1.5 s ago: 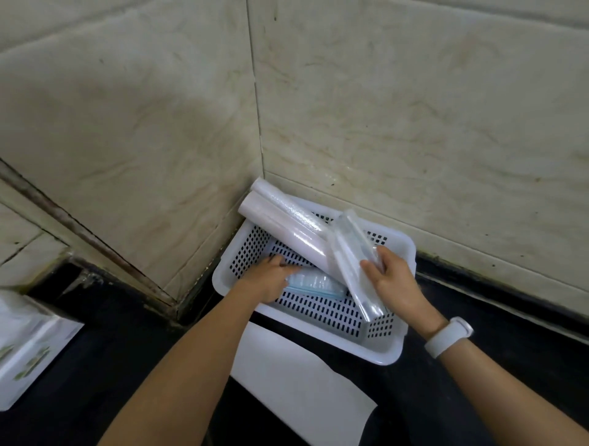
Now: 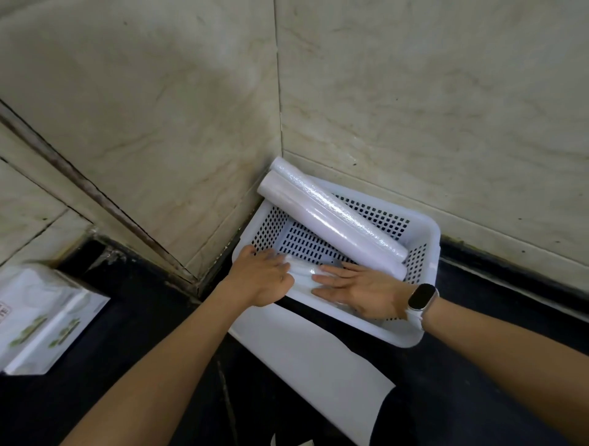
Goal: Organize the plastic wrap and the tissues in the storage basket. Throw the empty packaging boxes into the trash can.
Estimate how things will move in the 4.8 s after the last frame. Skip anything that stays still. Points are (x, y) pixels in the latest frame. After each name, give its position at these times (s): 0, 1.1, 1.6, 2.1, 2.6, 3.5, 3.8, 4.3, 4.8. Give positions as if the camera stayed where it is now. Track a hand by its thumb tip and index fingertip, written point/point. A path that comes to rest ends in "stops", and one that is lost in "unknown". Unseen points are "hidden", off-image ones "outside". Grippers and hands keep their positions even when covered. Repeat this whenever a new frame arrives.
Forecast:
thick pinkish plastic wrap roll: (329, 228) (317, 205) (320, 203) (347, 199) (347, 199) (347, 199) (347, 199) (347, 199) hidden
thin shiny plastic wrap roll: (339, 209) (339, 209) (339, 209) (324, 226) (334, 211) (334, 211) (334, 211) (334, 211) hidden
white printed plastic wrap packaging: (315, 370) (315, 370) (315, 370) (315, 370) (315, 370) (300, 346) (343, 410) hidden hidden
left hand: (286, 271)/(283, 265) (282, 271)/(283, 256) (284, 269)/(291, 242) (285, 269)/(290, 246) (286, 266)/(289, 239) outside outside outside unknown
right hand: (340, 297)/(309, 285) (344, 247)/(351, 211) (344, 239)/(349, 214) (361, 255)/(326, 230) (361, 257)/(324, 230) (345, 421)/(369, 367) outside unknown

